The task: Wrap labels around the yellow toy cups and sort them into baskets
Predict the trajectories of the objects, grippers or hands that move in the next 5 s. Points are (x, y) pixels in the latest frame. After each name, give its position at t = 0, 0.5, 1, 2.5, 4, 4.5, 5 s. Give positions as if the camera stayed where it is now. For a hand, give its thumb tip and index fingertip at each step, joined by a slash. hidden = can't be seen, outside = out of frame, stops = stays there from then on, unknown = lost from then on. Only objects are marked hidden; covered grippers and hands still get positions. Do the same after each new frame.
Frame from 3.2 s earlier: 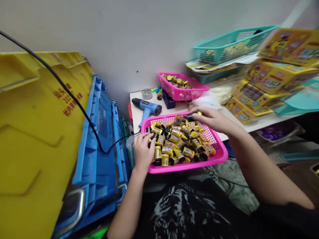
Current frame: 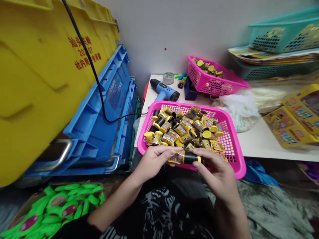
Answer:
black toy cup with yellow lid: (192, 159) (185, 166) (189, 176) (185, 162) (182, 169) (182, 160) hidden
yellow printed label sleeve: (176, 157) (177, 164) (183, 173) (180, 161) (179, 168) (178, 158) hidden
left hand: (177, 151)/(182, 149) (185, 172)/(186, 158) (194, 186)/(196, 170) (178, 159)/(180, 154) (195, 179)/(194, 165) (181, 163)/(181, 154) (152, 134)/(156, 130)
right hand: (193, 163)/(191, 153) (194, 166)/(182, 158) (202, 184)/(183, 157) (185, 172)/(189, 156) (192, 169)/(180, 158) (187, 173)/(182, 153) (220, 135)/(218, 134)

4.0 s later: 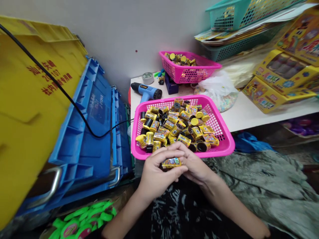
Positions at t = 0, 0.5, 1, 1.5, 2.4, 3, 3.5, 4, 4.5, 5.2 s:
black toy cup with yellow lid: (173, 162) (172, 154) hidden hidden hidden hidden hidden hidden hidden hidden
yellow printed label sleeve: (170, 162) (168, 153) hidden hidden hidden hidden hidden hidden hidden hidden
black toy cup with yellow lid: hidden hidden hidden hidden hidden (140, 118) (140, 118) (142, 105) (170, 133) (171, 149)
yellow printed label sleeve: hidden hidden hidden hidden (170, 142) (163, 135) (142, 147) (136, 146) (147, 142) (161, 151)
bunch of yellow label sleeves: hidden hidden hidden hidden (194, 135) (179, 140) (198, 132) stops
left hand: (187, 168)/(184, 155) (171, 157)/(170, 149) (141, 138)/(144, 133) (144, 141)/(149, 137) (178, 147)/(172, 132) (161, 138)/(160, 136) (139, 144)/(135, 144) (129, 144)/(130, 140) (141, 141)/(145, 140) (156, 147)/(158, 143)
right hand: (180, 159)/(170, 152) (177, 165)/(170, 148) (204, 120)/(203, 120) (206, 131)/(204, 131) (189, 146)/(188, 153) (169, 133)/(170, 125) (173, 121)/(174, 117) (144, 114)/(139, 105) (174, 136)/(170, 126) (175, 151)/(170, 145)

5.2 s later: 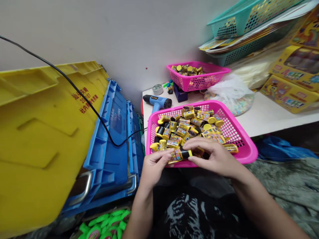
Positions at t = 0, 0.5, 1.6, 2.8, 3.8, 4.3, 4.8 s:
black toy cup with yellow lid: (184, 155) (183, 161) (182, 166) (181, 169) hidden hidden hidden
yellow printed label sleeve: (175, 157) (176, 161) (177, 165) (178, 168) hidden hidden hidden
left hand: (170, 153)/(172, 149) (186, 169)/(180, 155) (188, 178)/(185, 157) (188, 181)/(187, 164) (194, 138)/(197, 130) (203, 147)/(204, 139) (195, 141)/(200, 140)
right hand: (189, 157)/(183, 151) (186, 150)/(176, 153) (189, 163)/(175, 151) (188, 171)/(176, 155) (206, 144)/(200, 142) (223, 136)/(218, 137) (220, 129)/(211, 126)

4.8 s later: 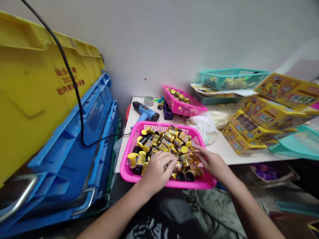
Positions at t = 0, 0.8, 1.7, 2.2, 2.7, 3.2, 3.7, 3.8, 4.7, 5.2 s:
black toy cup with yellow lid: hidden hidden hidden (154, 146) (175, 147) (166, 147) stops
black toy cup with yellow lid: hidden hidden hidden hidden hidden hidden (161, 154) (164, 152) (163, 169) (166, 174)
yellow printed label sleeve: hidden (161, 159) (120, 160) (137, 158) (128, 153) (124, 154) (136, 158) (143, 158) (157, 168) (160, 174)
left hand: (177, 162)/(180, 162) (161, 154)/(157, 147) (118, 159)/(120, 155) (134, 155)/(137, 152) (125, 149)/(125, 147) (119, 152)/(121, 150) (131, 154)/(135, 150) (138, 155)/(141, 150) (166, 176)/(162, 163) (174, 185)/(171, 170)
right hand: (196, 156)/(189, 151) (167, 155)/(168, 146) (138, 158)/(134, 154) (157, 150)/(158, 143) (174, 149)/(171, 143) (139, 152)/(138, 151) (161, 156)/(161, 146) (162, 158)/(165, 146) (165, 179)/(165, 163) (174, 174)/(163, 169)

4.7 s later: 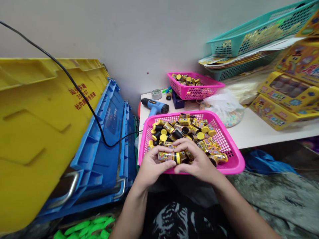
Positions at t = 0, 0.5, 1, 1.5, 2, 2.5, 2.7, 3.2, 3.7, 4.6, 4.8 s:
black toy cup with yellow lid: (173, 157) (176, 162) (174, 164) (175, 164) hidden hidden hidden hidden hidden hidden hidden
yellow printed label sleeve: (166, 157) (170, 162) (170, 163) (172, 164) hidden hidden hidden hidden hidden hidden hidden
black toy cup with yellow lid: hidden hidden hidden hidden hidden hidden hidden (152, 141) (151, 136) (191, 147) (186, 150)
yellow printed label sleeve: hidden hidden hidden hidden hidden (188, 154) (178, 159) (151, 153) (140, 149) (169, 151) (170, 152)
left hand: (177, 163)/(172, 151) (186, 171)/(181, 157) (179, 170)/(177, 155) (181, 169)/(181, 160) (171, 154)/(170, 141) (181, 153)/(179, 144) (178, 152)/(170, 138) (152, 153)/(150, 149) (136, 150)/(141, 147) (164, 151)/(167, 148) (164, 151)/(167, 147)
right hand: (176, 166)/(175, 151) (183, 161)/(174, 157) (182, 161)/(170, 147) (184, 161)/(172, 150) (199, 142)/(203, 133) (200, 152)/(190, 151) (193, 150)/(183, 145) (156, 142)/(157, 141) (150, 140)/(147, 134) (187, 151)/(186, 138) (183, 152)/(183, 138)

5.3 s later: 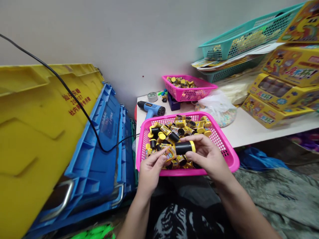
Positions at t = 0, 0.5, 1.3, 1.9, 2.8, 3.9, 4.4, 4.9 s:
black toy cup with yellow lid: (185, 148) (179, 155) (178, 167) (176, 171) (173, 166) (177, 170) (198, 146) hidden
yellow printed label sleeve: (169, 153) (169, 158) (174, 168) (172, 170) (170, 168) (173, 171) (194, 143) hidden
left hand: (165, 155)/(167, 149) (172, 159)/(171, 150) (187, 174)/(183, 160) (184, 181)/(180, 166) (164, 165)/(167, 159) (184, 171)/(183, 162) (169, 167)/(166, 150) (147, 159)/(151, 156)
right hand: (185, 152)/(187, 141) (178, 164)/(178, 151) (186, 164)/(172, 156) (183, 168)/(170, 156) (177, 171)/(175, 157) (183, 163)/(172, 153) (194, 153)/(193, 140) unknown

